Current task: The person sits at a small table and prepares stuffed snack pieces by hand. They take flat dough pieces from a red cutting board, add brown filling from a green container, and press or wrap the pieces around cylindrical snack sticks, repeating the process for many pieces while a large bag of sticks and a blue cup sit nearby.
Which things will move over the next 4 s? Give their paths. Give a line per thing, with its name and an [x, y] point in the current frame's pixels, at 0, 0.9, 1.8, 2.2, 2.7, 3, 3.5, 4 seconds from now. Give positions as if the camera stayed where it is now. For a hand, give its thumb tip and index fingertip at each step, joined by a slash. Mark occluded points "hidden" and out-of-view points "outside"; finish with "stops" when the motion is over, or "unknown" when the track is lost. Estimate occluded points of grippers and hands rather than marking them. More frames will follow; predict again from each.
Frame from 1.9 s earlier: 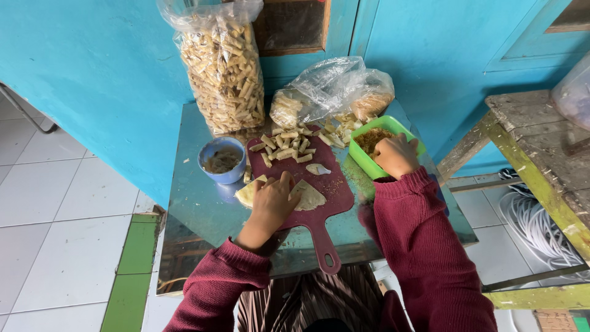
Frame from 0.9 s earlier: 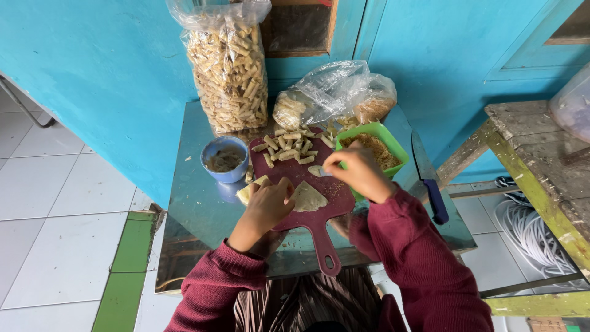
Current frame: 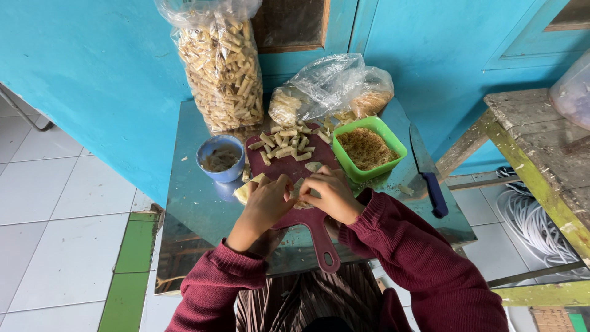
right hand: [303, 200]/[306, 197] [318, 194]/[324, 191] [306, 202]/[305, 197] [307, 193]/[308, 191] [307, 199]/[307, 196] [303, 194]/[304, 190] [302, 200]/[302, 193] [301, 208]/[305, 200]

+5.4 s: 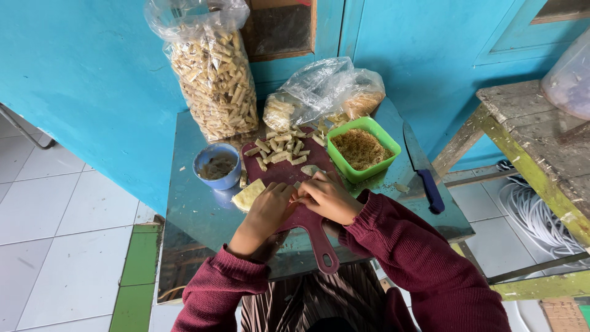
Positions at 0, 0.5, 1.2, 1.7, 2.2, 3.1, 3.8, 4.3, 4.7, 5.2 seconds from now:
thin dough wrapper: [297, 192] [298, 192] [298, 194] [298, 193] [297, 194] [282, 159] hidden hidden hidden hidden
stack of pale yellow dough wrappers: [248, 196] [248, 196] [248, 196] [248, 196] [248, 196] [266, 201] [260, 195] stops
left hand: [294, 205]/[294, 196] [294, 197]/[293, 192] [296, 199]/[293, 191] [294, 193]/[291, 189] [292, 193]/[294, 189] [272, 202]/[265, 194] [263, 195]/[262, 192] [261, 195]/[259, 191] [262, 204]/[260, 194] [262, 203]/[259, 194]
right hand: [303, 203]/[304, 198] [303, 198]/[304, 194] [305, 198]/[306, 194] [302, 196]/[304, 191] [305, 193]/[303, 190] [286, 176]/[278, 161] [279, 206]/[267, 206] [278, 208]/[267, 207] [281, 203]/[267, 201] [282, 202]/[270, 200]

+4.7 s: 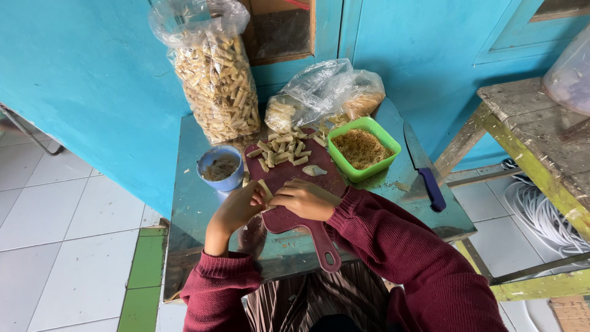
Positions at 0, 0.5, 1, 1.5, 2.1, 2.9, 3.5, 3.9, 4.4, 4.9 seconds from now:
thin dough wrapper: hidden hidden hidden hidden hidden [258, 196] [257, 195] [233, 180] [284, 199] [278, 187]
stack of pale yellow dough wrappers: [265, 195] [265, 195] [265, 195] [264, 193] [264, 197] [262, 199] [261, 198] [255, 197] stops
small white plastic pouch of paste: [313, 171] [313, 171] [313, 171] [313, 171] [313, 171] [313, 171] [313, 171] [313, 171] [303, 171] [292, 171]
left hand: [266, 205]/[264, 196] [266, 205]/[262, 195] [270, 204]/[263, 197] [274, 203]/[264, 196] [266, 197]/[264, 195] [255, 191]/[250, 191] [254, 191]/[249, 180] [216, 169]/[207, 163] [281, 181]/[271, 163] [286, 184]/[282, 177]
right hand: [284, 204]/[271, 202] [285, 203]/[273, 201] [282, 204]/[270, 199] [272, 201]/[269, 195] [271, 198]/[270, 194] [276, 205]/[272, 203] [277, 204]/[273, 202] [276, 205]/[272, 204] [283, 191]/[278, 175] [296, 176]/[295, 172]

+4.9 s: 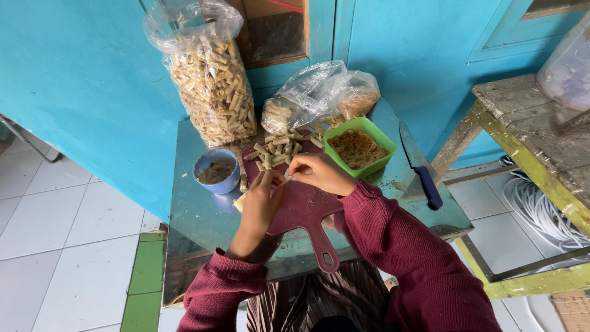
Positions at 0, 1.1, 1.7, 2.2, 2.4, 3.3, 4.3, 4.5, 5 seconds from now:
thin dough wrapper: [277, 189] [306, 190] [306, 189] [305, 189] [305, 191] [308, 191] [300, 193] [298, 192] [303, 191]
small white plastic pouch of paste: [289, 173] [300, 177] [306, 170] stops
left hand: [284, 186]/[280, 180] [300, 200]/[302, 193] [300, 201]/[302, 194] [300, 201]/[302, 194] [301, 202]/[301, 195] [296, 198]/[287, 196] [306, 206]/[287, 187] [305, 201]/[287, 186] [298, 195]/[292, 186]
right hand: [294, 177]/[293, 174] [312, 178]/[309, 175] [315, 174]/[307, 172] [316, 167]/[321, 166] [337, 143]/[341, 140] [329, 151]/[331, 152] [304, 191]/[305, 190] [304, 195]/[307, 193] [310, 188]/[312, 186]

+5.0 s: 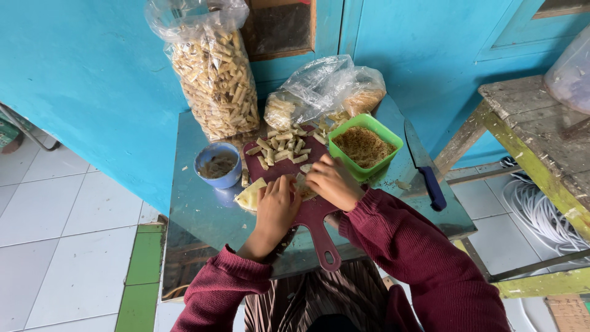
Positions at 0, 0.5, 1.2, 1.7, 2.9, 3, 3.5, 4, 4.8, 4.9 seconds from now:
thin dough wrapper: [303, 187] [304, 186] [301, 188] [301, 187] [298, 184] [300, 183] [300, 186] [301, 188] [295, 176] [295, 176]
stack of pale yellow dough wrappers: [250, 196] [250, 196] [250, 196] [250, 196] [250, 196] [250, 196] [250, 196] [250, 196] [265, 195] [265, 194]
left hand: [298, 191]/[293, 182] [301, 191]/[298, 184] [303, 192]/[295, 180] [300, 199]/[295, 193] [298, 192]/[294, 185] [299, 191]/[295, 184] [294, 190]/[297, 182] [298, 188]/[293, 188] [253, 177]/[259, 173] [254, 176]/[258, 174]
right hand: [310, 184]/[313, 182] [316, 185]/[321, 182] [310, 194]/[309, 192] [306, 196]/[305, 192] [305, 192]/[306, 187] [306, 191]/[307, 186] [307, 186]/[307, 181] [308, 190]/[309, 186] [301, 183]/[300, 175] [296, 180]/[301, 175]

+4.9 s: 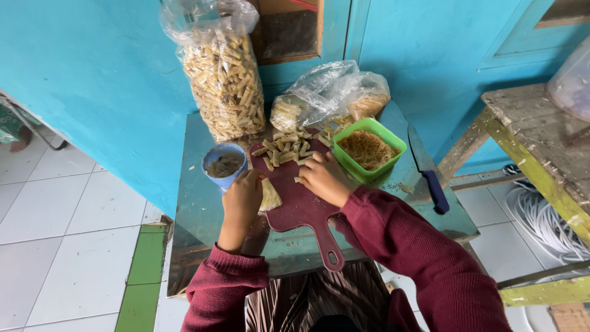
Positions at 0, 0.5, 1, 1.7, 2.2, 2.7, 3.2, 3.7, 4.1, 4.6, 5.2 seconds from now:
thin dough wrapper: [299, 179] [279, 169] hidden hidden hidden hidden hidden hidden hidden hidden hidden
thin dough wrapper: hidden hidden hidden hidden hidden hidden [286, 186] [306, 164] [298, 197] [310, 193] [306, 192]
stack of pale yellow dough wrappers: [268, 196] [269, 200] [276, 218] [315, 193] [305, 191] [293, 189] [281, 185] [279, 192] [270, 197] [260, 199] [260, 199]
left hand: [258, 178]/[262, 176] [269, 190]/[261, 177] [262, 187]/[260, 177] [264, 175]/[262, 166] [269, 175]/[271, 169] [287, 183]/[291, 177] [275, 173]/[281, 174] [270, 187]/[270, 183] [261, 186]/[254, 183] [311, 200]/[306, 192] [312, 200]/[307, 200]
right hand: [299, 182]/[304, 178] [277, 187]/[274, 168] [277, 217]/[281, 196] [325, 184]/[328, 184] [348, 173]/[348, 174] [293, 177]/[288, 166] [290, 187]/[288, 182] [310, 150]/[307, 152] [302, 190]/[302, 189] [320, 172]/[325, 166] [324, 169]/[326, 166]

